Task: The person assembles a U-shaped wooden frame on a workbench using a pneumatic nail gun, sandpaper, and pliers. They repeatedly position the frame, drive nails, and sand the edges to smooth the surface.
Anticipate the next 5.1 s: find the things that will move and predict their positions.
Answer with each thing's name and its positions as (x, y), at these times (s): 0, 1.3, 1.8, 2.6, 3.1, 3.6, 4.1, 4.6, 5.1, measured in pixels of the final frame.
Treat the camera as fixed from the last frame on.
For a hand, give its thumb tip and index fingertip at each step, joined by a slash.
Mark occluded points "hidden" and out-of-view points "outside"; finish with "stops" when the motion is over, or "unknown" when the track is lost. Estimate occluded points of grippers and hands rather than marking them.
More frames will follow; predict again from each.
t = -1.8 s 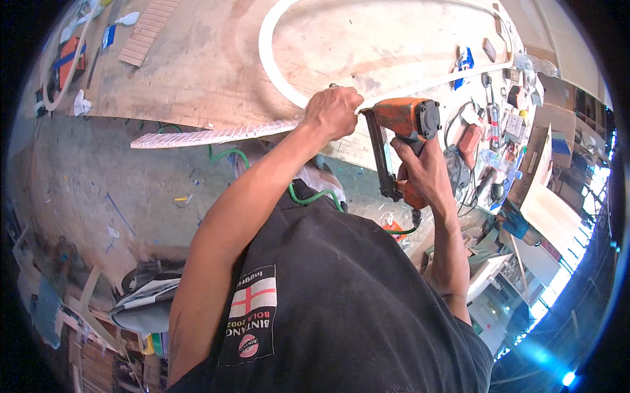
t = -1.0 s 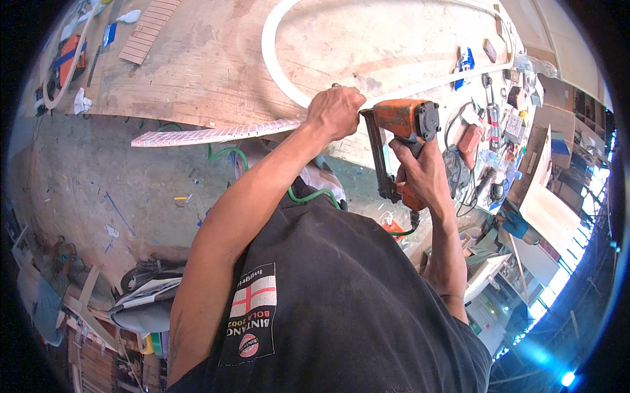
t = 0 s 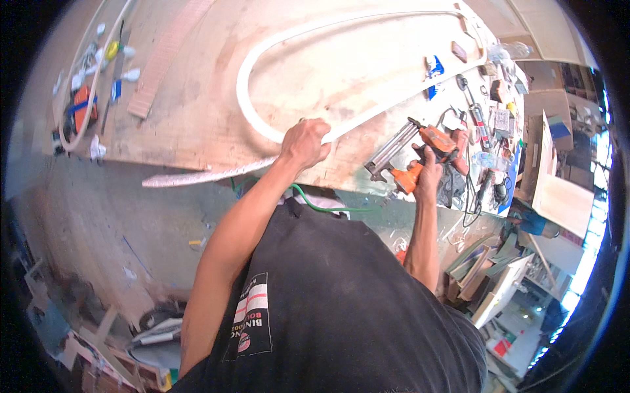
orange pneumatic nail gun: (417, 153) (397, 148) stops
long oval wooden frame: (404, 97) (408, 94) (414, 90) (411, 110) (413, 112) (412, 113) (410, 114) (405, 106) (412, 87)
curved kerf-cut plywood strip: (228, 173) (227, 175) (228, 170) (230, 153) (242, 138) (233, 154) (222, 158) (239, 158) (235, 175)
wooden block with a round hole: hidden (472, 19) (472, 19) (463, 17) (465, 17) (473, 22) (475, 23) (479, 25) (486, 28)
left hand: (325, 141)/(323, 138) (323, 144)/(317, 140) (309, 156)/(314, 139) (296, 176)/(290, 167) (302, 170)/(298, 166) (294, 177)/(290, 173) (286, 182)/(283, 176) (305, 169)/(302, 156) (311, 150)/(307, 139)
right hand: (428, 147)/(424, 143) (403, 151)/(400, 170) (440, 122)/(438, 144) (456, 25)/(460, 39) (460, 25)/(469, 32) (466, 25)/(471, 28) (462, 22)/(472, 30) (467, 28)/(468, 30) (324, 140)/(321, 120)

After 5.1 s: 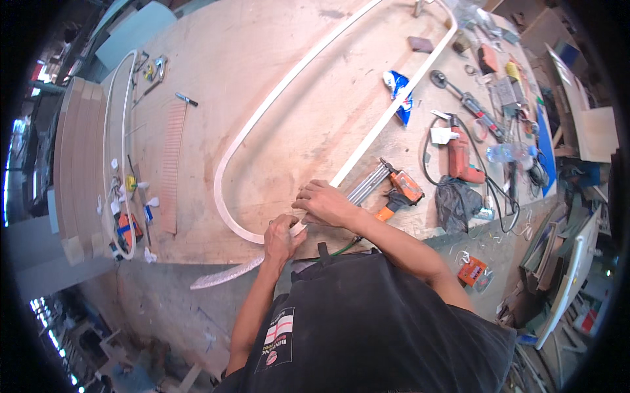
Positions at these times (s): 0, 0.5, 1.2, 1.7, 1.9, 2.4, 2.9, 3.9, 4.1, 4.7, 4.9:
orange pneumatic nail gun: (392, 189) (392, 189) (392, 189) (392, 189) (392, 189) (392, 189) (392, 189) (385, 184) (394, 202) (352, 249) (336, 248)
long oval wooden frame: (379, 128) (381, 137) (359, 160) (350, 160) (349, 161) (346, 161) (344, 163) (345, 171) (348, 174) (333, 172) (336, 169)
curved kerf-cut plywood strip: (244, 268) (243, 268) (237, 274) (263, 255) (259, 256) (258, 256) (258, 257) (265, 258) (233, 268) (239, 265) (240, 265)
right hand: (308, 220)/(299, 204) (318, 221)/(315, 213) (318, 215)/(312, 198) (306, 213)/(299, 210) (303, 219)/(299, 210) (299, 219)/(296, 210) (299, 220)/(294, 211) (383, 190)/(407, 193) (397, 206)/(409, 200) (347, 258)/(366, 230) (334, 259)/(350, 223)

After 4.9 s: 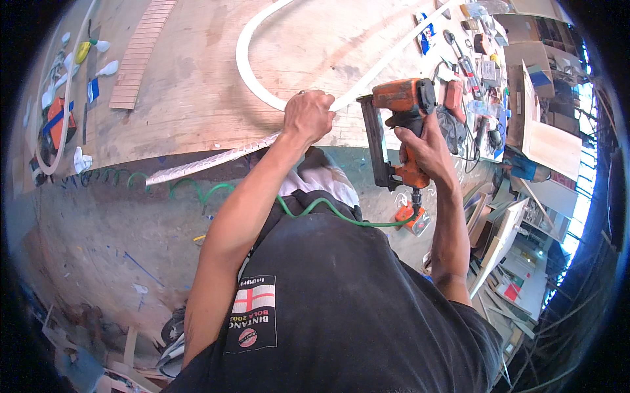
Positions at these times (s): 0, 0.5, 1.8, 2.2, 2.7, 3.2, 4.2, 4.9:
orange pneumatic nail gun: (400, 120) (391, 113) (414, 122) (420, 119) (402, 101) (379, 97) (391, 101) (391, 101)
long oval wooden frame: (394, 54) (391, 53) (393, 52) (391, 49) (378, 47) (376, 44) (398, 36) (409, 22)
curved kerf-cut plywood strip: (224, 157) (228, 157) (232, 153) (238, 145) (274, 129) (281, 129) (224, 154) (292, 106)
left hand: (331, 114)/(327, 108) (335, 112)/(329, 110) (334, 107)/(324, 101) (332, 98)/(322, 94) (314, 101)/(310, 90) (316, 97)/(306, 91) (322, 100)/(313, 91) (374, 66)/(363, 61)
right hand: (399, 131)/(411, 101) (394, 124)/(402, 95) (414, 132)/(427, 108) (421, 130)/(430, 107) (402, 102)/(401, 92) (383, 102)/(381, 119) (411, 68)/(403, 69) (467, 19)/(460, 21)

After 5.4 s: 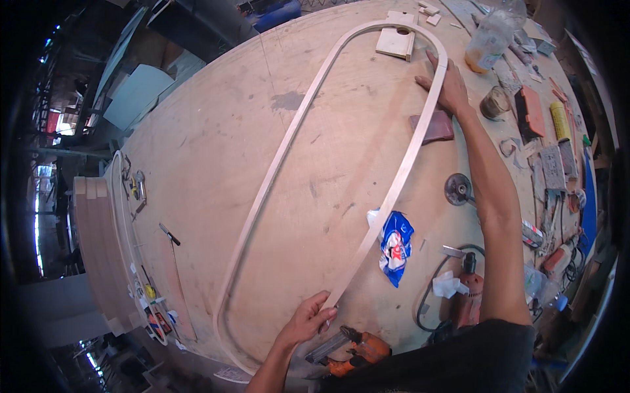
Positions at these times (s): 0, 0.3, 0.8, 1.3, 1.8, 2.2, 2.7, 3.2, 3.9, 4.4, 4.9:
long oval wooden frame: (394, 195) (401, 189) (409, 185) (412, 184) (415, 190) (416, 194) (403, 206) (366, 271) (378, 258) (369, 260) (355, 267)
curved kerf-cut plywood strip: (234, 375) (239, 370) (241, 378) (240, 382) (242, 381) (237, 378) (244, 390) (247, 383) (262, 361) (258, 360) (253, 351)
wooden block with a round hole: (397, 36) (395, 35) (420, 32) (419, 35) (419, 33) (420, 32) (411, 37) (411, 37) (411, 37) hidden hidden
left hand: (337, 310)/(336, 309) (333, 316)/(334, 315) (332, 322)/(329, 323) (340, 318)/(343, 311) (344, 316)/(346, 312) (345, 317)/(347, 309) (352, 311)/(350, 296) (363, 294)/(360, 286) (264, 344)/(237, 337) (228, 364)/(214, 365) (218, 350)/(204, 348)
right hand: (418, 77)/(427, 51) (393, 57)/(397, 37) (430, 57)/(433, 50) (440, 63)/(448, 60) (444, 56)/(450, 52) (444, 54)/(452, 53) (446, 68)/(447, 70) (446, 176)/(454, 157) (386, 229)/(388, 221) (379, 229)/(378, 224) (369, 236)/(369, 232)

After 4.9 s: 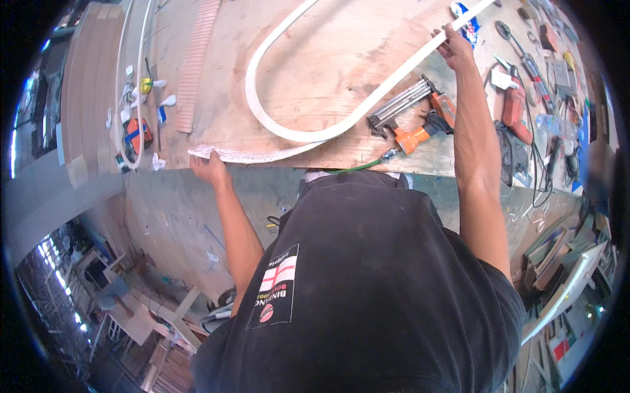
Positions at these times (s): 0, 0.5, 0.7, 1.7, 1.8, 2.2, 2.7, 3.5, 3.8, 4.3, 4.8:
long oval wooden frame: (418, 57) (401, 67) (401, 65) (395, 61) (393, 63) (392, 59) (393, 63) (397, 61) (406, 62) (411, 54) (406, 56)
curved kerf-cut plywood strip: (261, 157) (270, 152) (273, 149) (282, 158) (279, 161) (274, 157) (274, 159) (290, 150) (299, 147) (297, 142) (292, 142)
left hand: (215, 151)/(194, 152) (216, 147)/(198, 149) (215, 144)/(198, 148) (335, 116)/(330, 105) (335, 115)/(330, 104) (332, 107)/(328, 97) (334, 112)/(330, 102) (336, 118)/(333, 110) (336, 126)/(334, 112) (333, 125)/(329, 116) (332, 126)/(329, 115)
right hand: (445, 26)/(441, 28) (372, 103)/(380, 92) (353, 112)/(355, 102) (308, 133)/(339, 123) (299, 133)/(339, 123) (290, 128)/(340, 116) (293, 126)/(342, 115) (327, 130)/(355, 115) (356, 109)/(350, 101) (354, 101)/(344, 112) (353, 99)/(340, 110)

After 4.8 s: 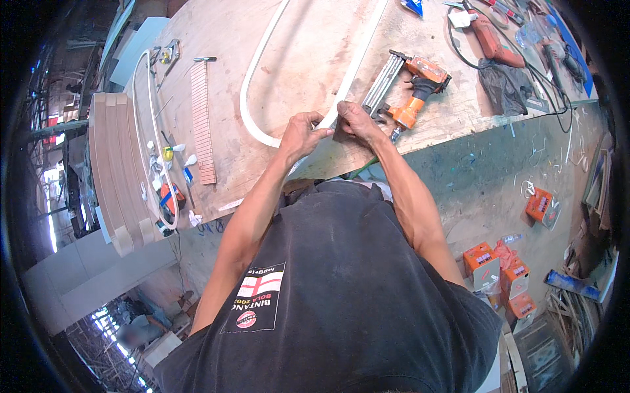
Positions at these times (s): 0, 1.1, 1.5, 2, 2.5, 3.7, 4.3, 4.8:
long oval wooden frame: (364, 43) (365, 44) (367, 45) (365, 48) (363, 51) (357, 53) stops
curved kerf-cut plywood strip: (302, 162) (303, 162) (301, 164) (300, 165) (301, 165) (292, 178) stops
right hand: (339, 102)/(335, 118) (336, 104)/(330, 117) (331, 116)/(324, 114) (331, 117)/(325, 116) (329, 119)/(323, 115) (299, 152)/(340, 126) (302, 151)/(339, 126) (296, 151)/(342, 127)

